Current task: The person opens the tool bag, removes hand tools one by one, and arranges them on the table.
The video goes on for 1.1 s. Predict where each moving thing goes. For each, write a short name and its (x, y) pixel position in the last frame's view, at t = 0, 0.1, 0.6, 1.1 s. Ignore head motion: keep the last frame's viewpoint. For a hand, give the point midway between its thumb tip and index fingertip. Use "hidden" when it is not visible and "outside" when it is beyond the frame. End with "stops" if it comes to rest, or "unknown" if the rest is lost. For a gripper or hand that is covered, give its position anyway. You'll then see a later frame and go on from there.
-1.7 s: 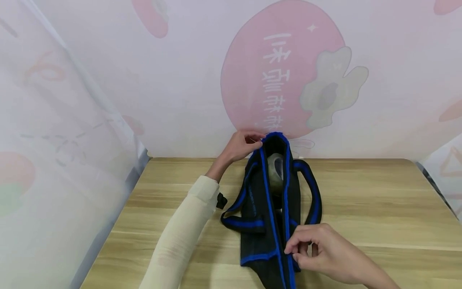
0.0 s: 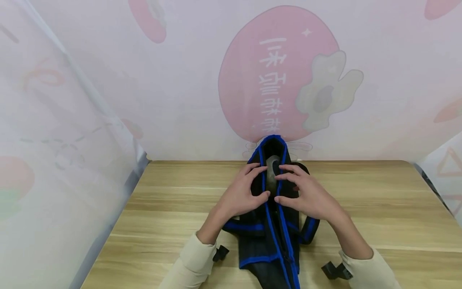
left hand: (259, 179) (258, 179) (246, 176) (234, 176)
right hand: (267, 187) (266, 187) (279, 185) (291, 184)

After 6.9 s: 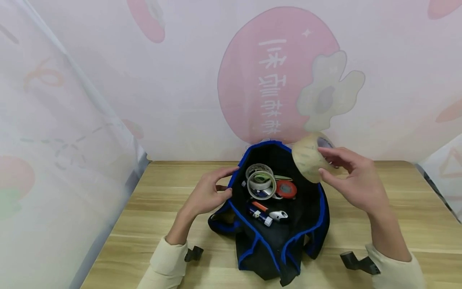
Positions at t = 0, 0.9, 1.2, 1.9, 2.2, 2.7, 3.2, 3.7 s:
wide yellowish clear packing tape roll: (313, 157) (339, 162) (346, 167) (350, 177) (343, 179) stops
right hand: (309, 161) (330, 165) (335, 170) (337, 180) (330, 183) (326, 183) (311, 172) (286, 171)

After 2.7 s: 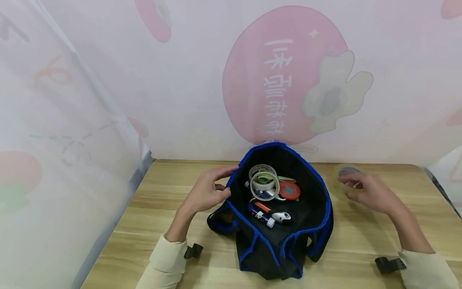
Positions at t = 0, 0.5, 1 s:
right hand: (331, 186) (315, 173) (289, 172)

